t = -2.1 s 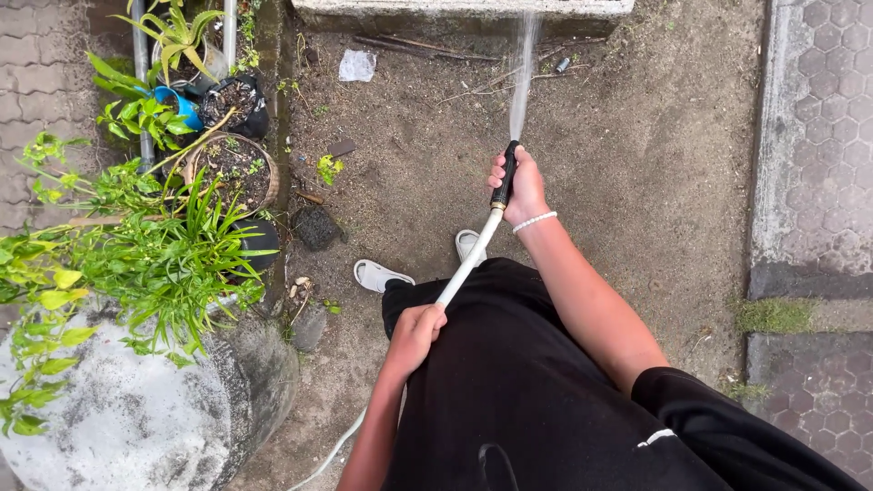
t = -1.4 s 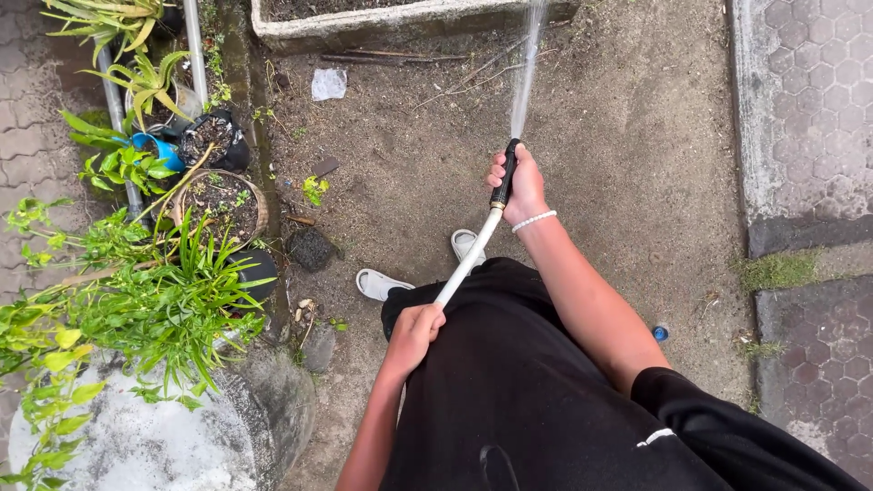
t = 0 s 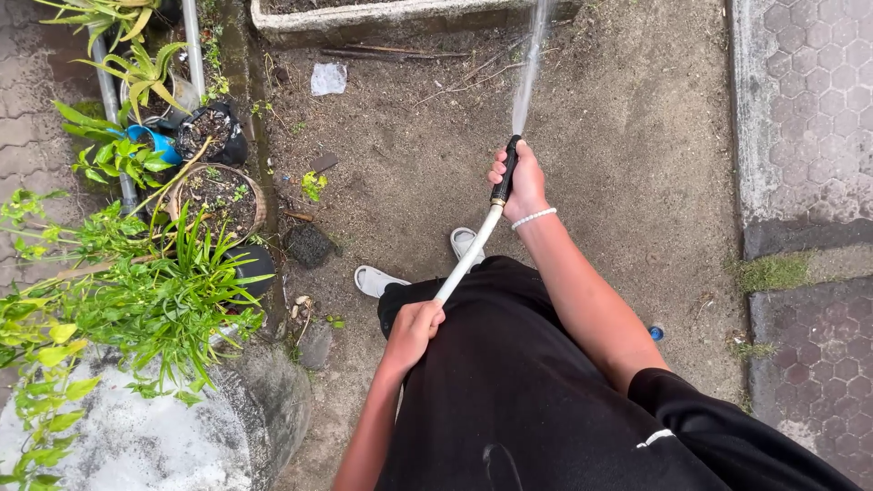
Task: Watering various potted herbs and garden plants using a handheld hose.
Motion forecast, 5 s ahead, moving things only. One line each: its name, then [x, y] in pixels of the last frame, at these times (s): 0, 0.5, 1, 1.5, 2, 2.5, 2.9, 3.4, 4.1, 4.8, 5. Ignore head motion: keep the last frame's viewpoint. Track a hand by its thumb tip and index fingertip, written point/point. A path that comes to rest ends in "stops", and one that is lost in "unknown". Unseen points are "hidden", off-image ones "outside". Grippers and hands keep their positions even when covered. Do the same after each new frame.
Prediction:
white garden hose with black spray nozzle: [498, 202] [474, 197] [470, 198] [455, 199] [448, 203] [435, 206] [422, 208] [406, 212] [395, 217] stops
left hand: [439, 305]/[432, 329] [431, 307]/[425, 331] [430, 308]/[424, 333] [426, 311]/[422, 338] [428, 317]/[424, 344] [428, 322]/[429, 348] [426, 323]/[429, 348] [420, 326]/[424, 349] stops
right hand: [520, 142]/[507, 150] [490, 135]/[478, 143] [482, 135]/[471, 144] [463, 136]/[452, 146] [451, 139]/[442, 150] [428, 143]/[419, 156] [411, 146]/[403, 160] [389, 152]/[382, 165] [374, 161]/[368, 176] [373, 160]/[367, 174] [373, 153]/[367, 170]

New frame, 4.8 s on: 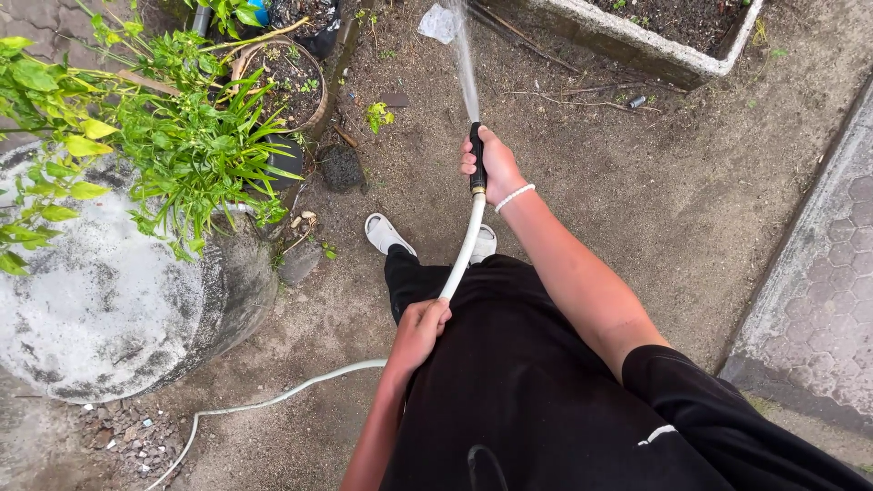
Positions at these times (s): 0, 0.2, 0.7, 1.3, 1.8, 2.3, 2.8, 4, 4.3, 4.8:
white garden hose with black spray nozzle: [479, 191] [480, 189] [484, 189] [478, 195] [485, 213] [454, 238] [398, 282] [374, 303] [395, 308] [421, 324]
left hand: [445, 304]/[441, 326] [446, 300]/[442, 324] [448, 299]/[443, 322] [445, 304]/[440, 328] [447, 317]/[443, 342] [406, 342]/[396, 365] [343, 385]/[333, 411] [320, 409]/[309, 432] [326, 406]/[313, 427] [334, 408]/[316, 428]
right hand: [481, 129]/[468, 140] [485, 123]/[471, 136] [490, 124]/[477, 135] [481, 137]/[468, 147] [489, 159]/[477, 170] [462, 181]/[452, 191] [417, 217]/[400, 229] [394, 233]/[374, 244] [425, 242]/[407, 250] [460, 261]/[442, 265]

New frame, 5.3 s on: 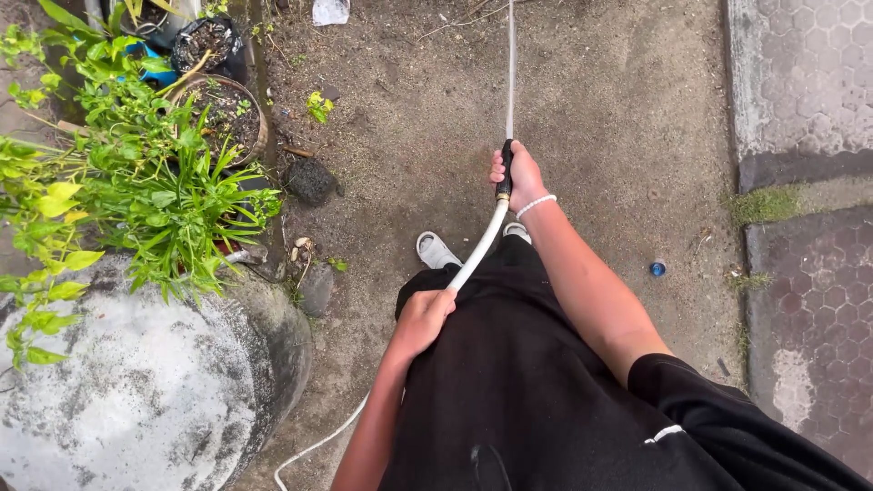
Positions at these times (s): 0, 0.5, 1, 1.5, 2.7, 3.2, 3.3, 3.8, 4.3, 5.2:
white garden hose with black spray nozzle: [503, 196] [558, 196] [621, 201] [649, 201] [603, 201] [610, 204] [583, 207] [552, 231] [644, 282] [712, 429]
left hand: [452, 294]/[441, 317] [512, 291]/[502, 315] [587, 296]/[578, 322] [616, 298]/[607, 326] [596, 310]/[596, 338] [611, 304]/[612, 335] [604, 305]/[609, 336] [586, 319]/[596, 350] [614, 351]/[586, 343] [673, 454]/[640, 448]
right hand: [513, 143]/[496, 153] [559, 142]/[545, 155] [609, 140]/[603, 156] [635, 139]/[630, 155] [576, 148]/[571, 160] [583, 175]/[576, 173] [557, 198]/[549, 191] [538, 222]/[523, 222] [636, 266]/[625, 263] [700, 415]/[690, 408]

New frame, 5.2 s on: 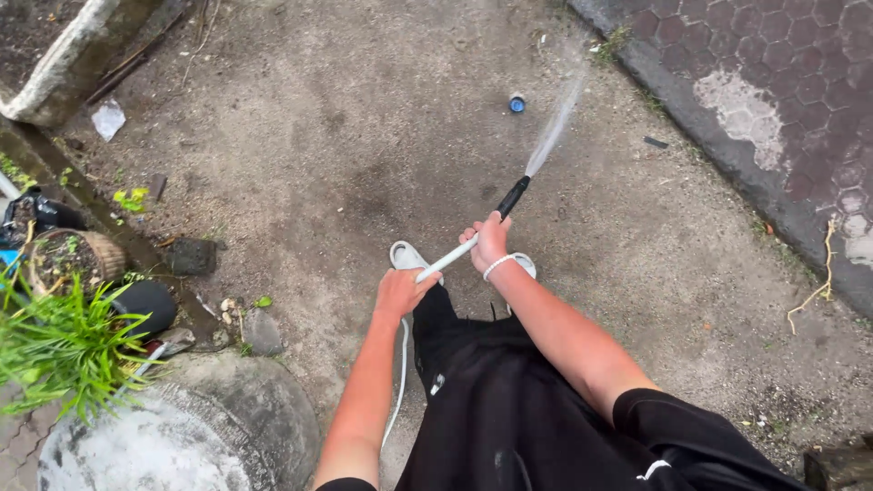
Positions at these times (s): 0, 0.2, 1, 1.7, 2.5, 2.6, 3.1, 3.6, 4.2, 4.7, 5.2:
white garden hose with black spray nozzle: [496, 221] [562, 212] [617, 213] [709, 265] [849, 262] [844, 234] [731, 178] [691, 193] [684, 188] [686, 191] [696, 173]
left hand: [438, 272]/[421, 288] [520, 270]/[500, 265] [528, 268]/[527, 273] [574, 247]/[570, 253] [846, 252]/[853, 244] [843, 228]/[850, 221] [755, 153]/[758, 157] [722, 167]/[722, 173] [716, 159]/[721, 164] [718, 159]/[725, 161] [734, 142]/[741, 141]
right hand: [495, 215]/[492, 214] [561, 206]/[558, 204] [619, 213]/[614, 212] [704, 260]/[701, 258] [840, 256]/[837, 252] [834, 224]/[833, 220] [724, 178]/[722, 170] [681, 193]/[692, 183] [674, 188]/[678, 181] [677, 191]/[679, 186] [666, 191]/[656, 191]

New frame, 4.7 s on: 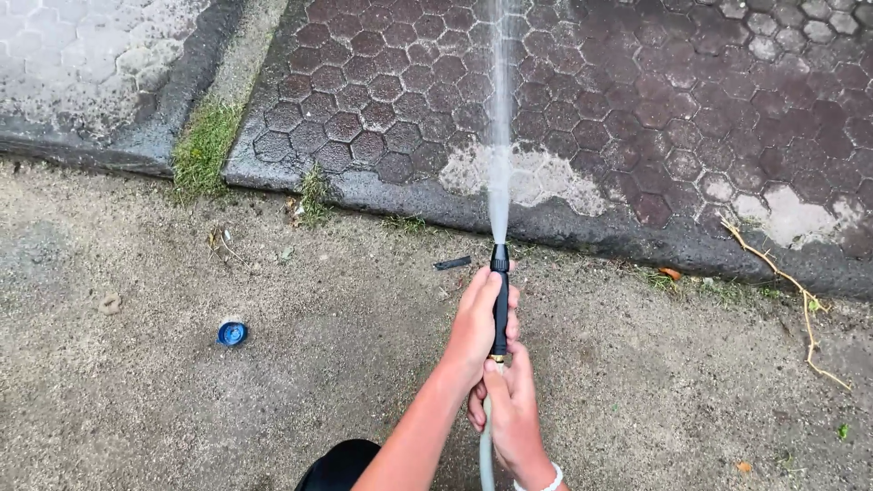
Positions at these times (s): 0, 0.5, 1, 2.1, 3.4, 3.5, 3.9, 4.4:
white garden hose with black spray nozzle: [498, 357] [490, 313] [485, 343] [462, 351] stops
left hand: [499, 274]/[516, 267] [496, 232]/[511, 223] [489, 256]/[507, 255] [435, 249]/[463, 255] [442, 255]/[465, 262] stops
right hand: [487, 364]/[487, 349] [473, 372]/[459, 380] [472, 367]/[454, 375] [463, 359]/[454, 411] [465, 363]/[458, 398] stops

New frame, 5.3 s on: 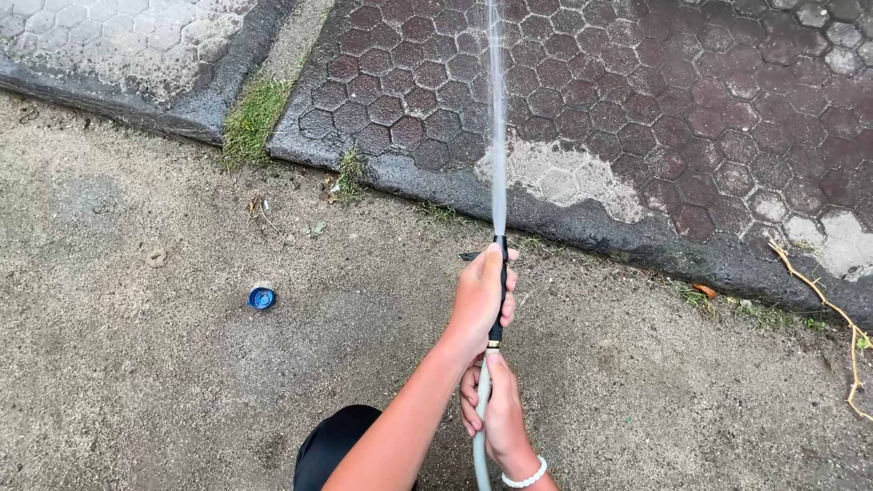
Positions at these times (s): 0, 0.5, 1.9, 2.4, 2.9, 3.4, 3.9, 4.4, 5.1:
white garden hose with black spray nozzle: [494, 344] [504, 355] [538, 364] [539, 359] [544, 359] stops
left hand: [498, 247]/[521, 255] [542, 265]/[563, 286] [567, 287]/[575, 310] [568, 288]/[572, 310] [574, 293]/[591, 301] [582, 300]/[597, 312] [584, 301]/[600, 315] [579, 297]/[598, 304] [578, 298]/[597, 305]
right hand: [492, 353]/[471, 398] [495, 358]/[474, 391] [546, 359]/[513, 382] [546, 353]/[514, 378] [551, 354]/[519, 379] stops

